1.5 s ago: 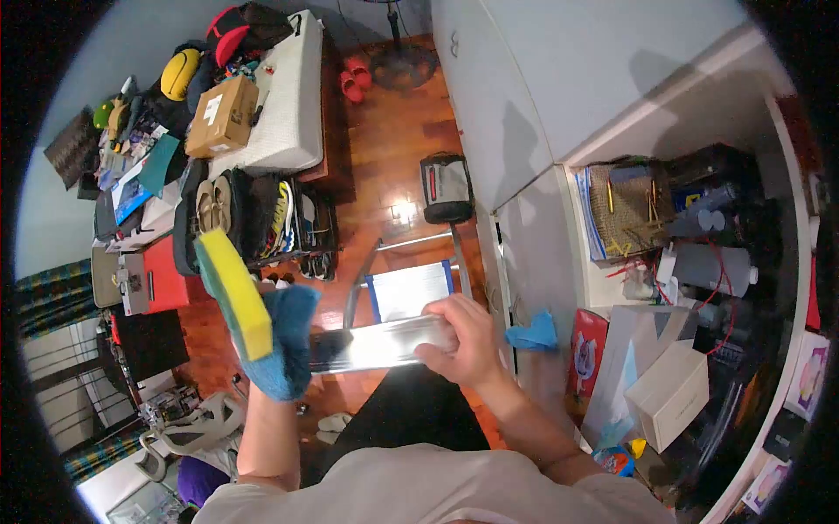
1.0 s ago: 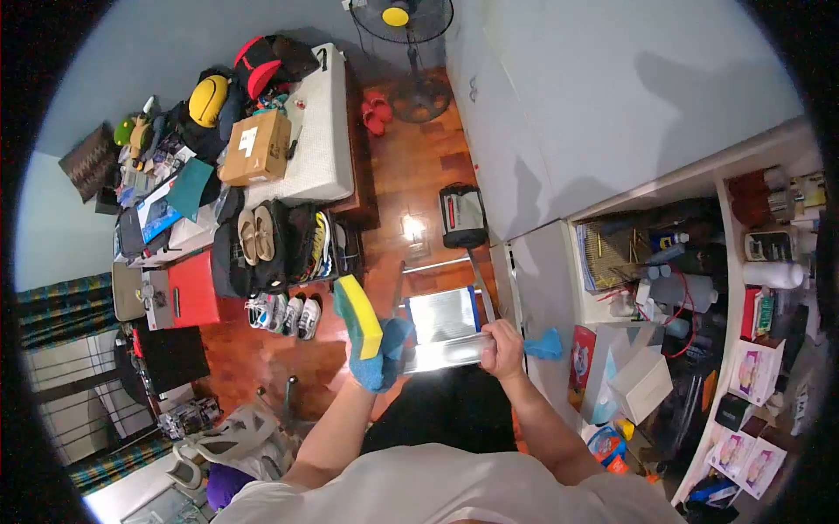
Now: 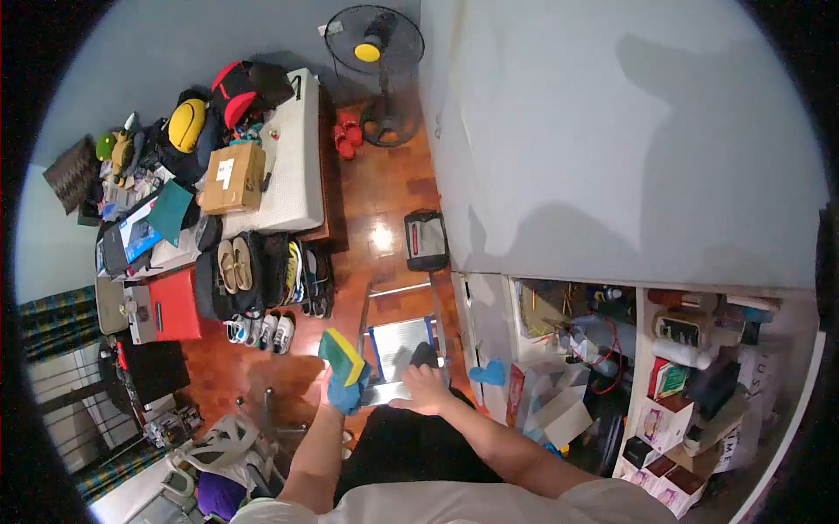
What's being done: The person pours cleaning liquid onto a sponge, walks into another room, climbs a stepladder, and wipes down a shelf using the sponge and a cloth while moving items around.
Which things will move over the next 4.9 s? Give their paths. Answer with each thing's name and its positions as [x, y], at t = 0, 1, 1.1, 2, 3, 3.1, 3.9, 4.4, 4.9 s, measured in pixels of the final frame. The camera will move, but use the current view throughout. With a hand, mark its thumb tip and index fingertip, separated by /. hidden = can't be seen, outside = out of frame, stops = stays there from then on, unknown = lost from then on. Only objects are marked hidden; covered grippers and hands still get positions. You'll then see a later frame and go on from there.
yellow and green sponge: [341, 355] [382, 359] [407, 366] [801, 355] [800, 296] [799, 288] hidden [819, 294] hidden
blue cleaning cloth: [347, 389] [374, 402] [379, 404] hidden hidden hidden hidden hidden hidden
left hand: [339, 360]/[352, 357] [415, 327]/[436, 325] [424, 338]/[446, 334] unknown
right hand: [392, 401]/[405, 376] [439, 380]/[441, 365] [433, 370]/[434, 347] [792, 374]/[794, 375] [800, 323]/[798, 320] [804, 317]/[802, 313] unknown

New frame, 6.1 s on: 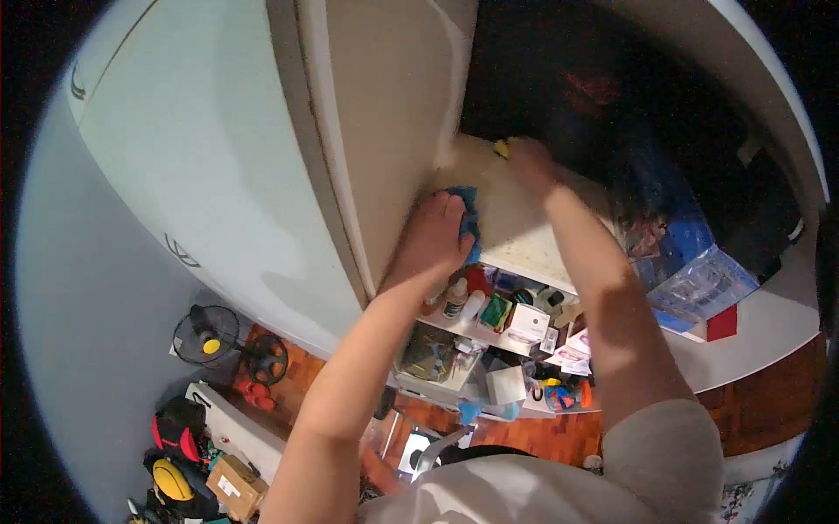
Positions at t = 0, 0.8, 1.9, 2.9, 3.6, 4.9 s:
yellow and green sponge: [503, 148] [485, 166] [496, 241] [497, 158] [438, 196] [555, 252]
blue cleaning cloth: [465, 220] [451, 270] [451, 276] [449, 275] [444, 265] [450, 281]
left hand: [463, 224]/[454, 197] [445, 291]/[443, 272] [444, 287]/[442, 274] [446, 298]/[439, 288] [457, 303]/[446, 286] [443, 293]/[444, 278]
right hand: [512, 146]/[510, 144] [469, 198]/[458, 177] [517, 269]/[507, 244] [511, 166]/[500, 158] [461, 194]/[446, 185] [574, 280]/[565, 247]

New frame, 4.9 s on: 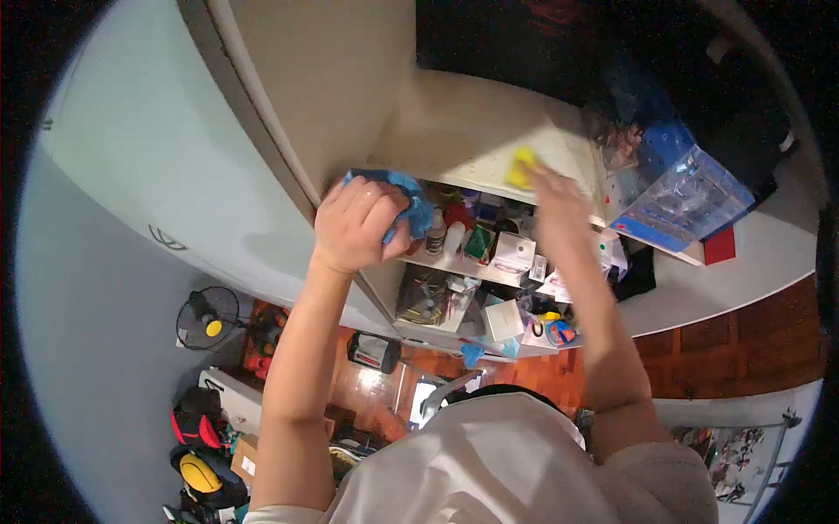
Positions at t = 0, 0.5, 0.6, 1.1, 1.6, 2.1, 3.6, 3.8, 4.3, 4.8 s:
yellow and green sponge: [523, 168] [552, 128] [521, 93] [488, 83] [463, 84] [430, 87] [422, 228] [422, 229] [421, 233] [413, 238]
blue cleaning cloth: [404, 200] [405, 201] [409, 200] [405, 195] [409, 202] [401, 196] [420, 96] [418, 75] [496, 126] [559, 178]
left hand: [399, 215]/[397, 198] [402, 213]/[399, 201] [399, 213]/[396, 203] [403, 215]/[395, 206] [407, 215]/[395, 209] [408, 216]/[394, 208] [407, 236]/[406, 206] [403, 235]/[410, 203] [404, 233]/[409, 206] [394, 235]/[398, 211]
right hand: [548, 196]/[533, 162] [564, 144]/[555, 129] [513, 105]/[518, 99] [483, 98]/[490, 89] [454, 81]/[462, 74] [438, 93]/[435, 87] [423, 102]/[426, 89] [409, 82]/[417, 73] [483, 157]/[486, 161] [553, 202]/[559, 175]

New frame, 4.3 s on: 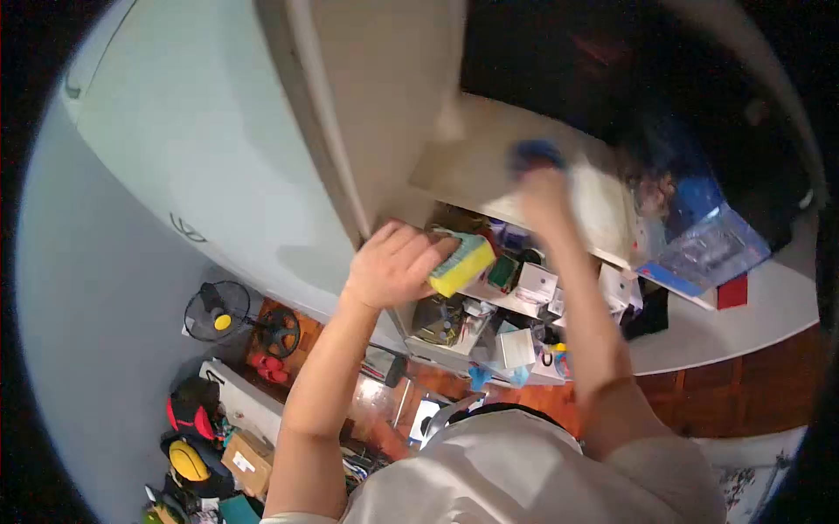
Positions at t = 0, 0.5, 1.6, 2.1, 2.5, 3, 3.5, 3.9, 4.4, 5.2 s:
blue cleaning cloth: [535, 160] [593, 219] [477, 159] [438, 158] [597, 218] [477, 113] [535, 124] [564, 174] [465, 112] [478, 158]
right hand: [520, 189]/[521, 193] [584, 242]/[592, 216] [494, 160]/[482, 145] [432, 186]/[436, 157] [585, 232]/[597, 209] [457, 123]/[462, 116] [511, 134]/[514, 138] [561, 191]/[561, 191] [449, 129]/[452, 120] [484, 169]/[494, 147]

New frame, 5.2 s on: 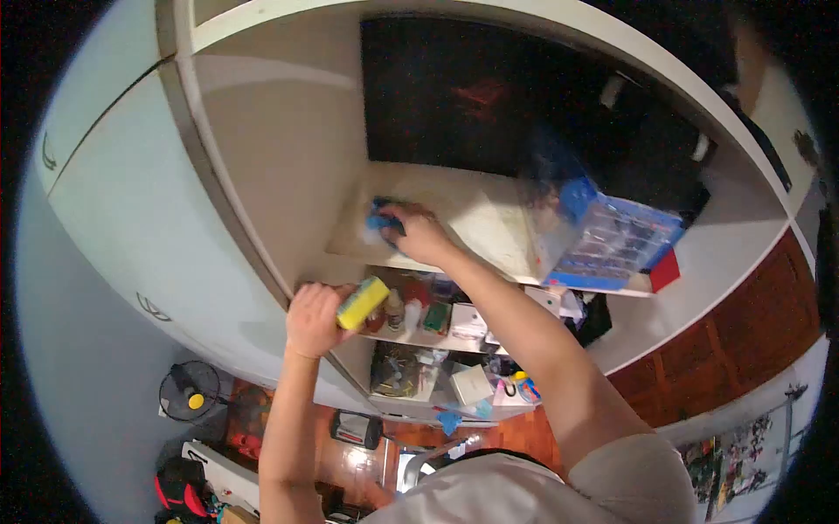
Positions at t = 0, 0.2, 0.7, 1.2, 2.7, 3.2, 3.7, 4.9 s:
yellow and green sponge: [362, 303] [379, 323] [412, 286] [558, 212] [355, 336] [341, 292] [360, 325] [376, 429]
blue cleaning cloth: [384, 219] [403, 246] [463, 273] [597, 234] [386, 299] [384, 299] [382, 299] [401, 439]
black box with cream ribbon: [642, 151] [642, 151] [641, 149] [635, 147] [426, 170] [379, 194] [383, 176] [384, 176]
left hand: [359, 311]/[352, 292] [358, 309]/[371, 275] [385, 254]/[425, 211] [568, 172]/[572, 169] [326, 315]/[319, 244] [326, 279]/[321, 253] [344, 313]/[339, 270] [359, 417]/[378, 407]
right hand: [390, 228]/[397, 207] [397, 237]/[419, 212] [683, 170]/[727, 145] [679, 180]/[713, 128] [515, 267]/[555, 149] [413, 244]/[439, 173] [408, 210]/[434, 153] [577, 306]/[611, 284]

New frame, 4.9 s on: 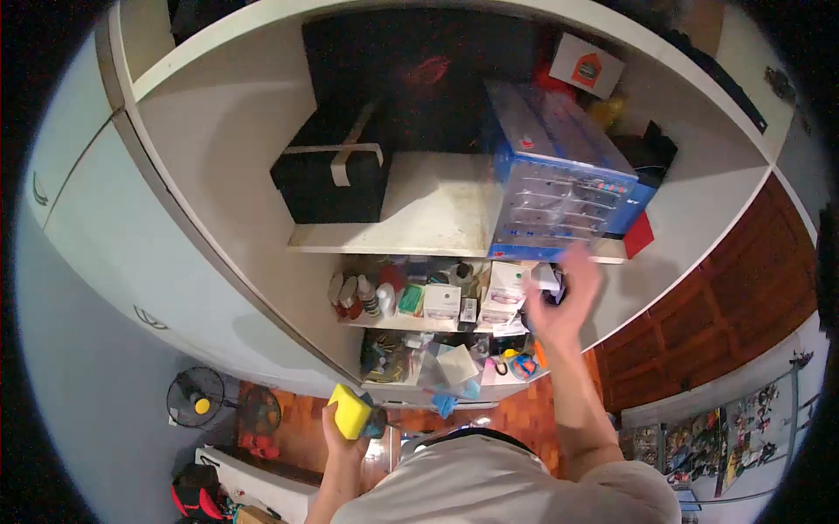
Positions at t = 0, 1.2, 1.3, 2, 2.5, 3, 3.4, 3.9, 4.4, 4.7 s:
yellow and green sponge: [350, 411] [370, 391] [365, 398] [407, 394] [453, 311] [464, 303] [448, 307] [413, 282] [433, 349] [387, 331]
blue cleaning cloth: [375, 421] [407, 379] [405, 383] [539, 101] [443, 153] [465, 84] [557, 104] [546, 237] [554, 311] [535, 281]
clear plastic box with blue trim: [557, 177] [557, 177] [557, 177] [557, 177] [470, 169] [483, 172] [482, 171] [469, 170] [488, 192] [423, 165]
left hand: [332, 400]/[351, 390] [347, 380]/[378, 364] [341, 382]/[377, 356] [388, 355]/[406, 342] [444, 248]/[476, 261] [461, 237]/[451, 233] [436, 246]/[415, 235] [414, 224]/[386, 205] [417, 296]/[383, 257] [353, 278]/[308, 244]
right hand: [526, 276]/[559, 250] [420, 398]/[410, 366] [419, 397]/[412, 360] [540, 87]/[540, 68] [458, 147]/[448, 124] [462, 85]/[460, 72] [589, 102]/[570, 82] [542, 225]/[557, 184] [518, 302]/[563, 245] [488, 266]/[539, 189]

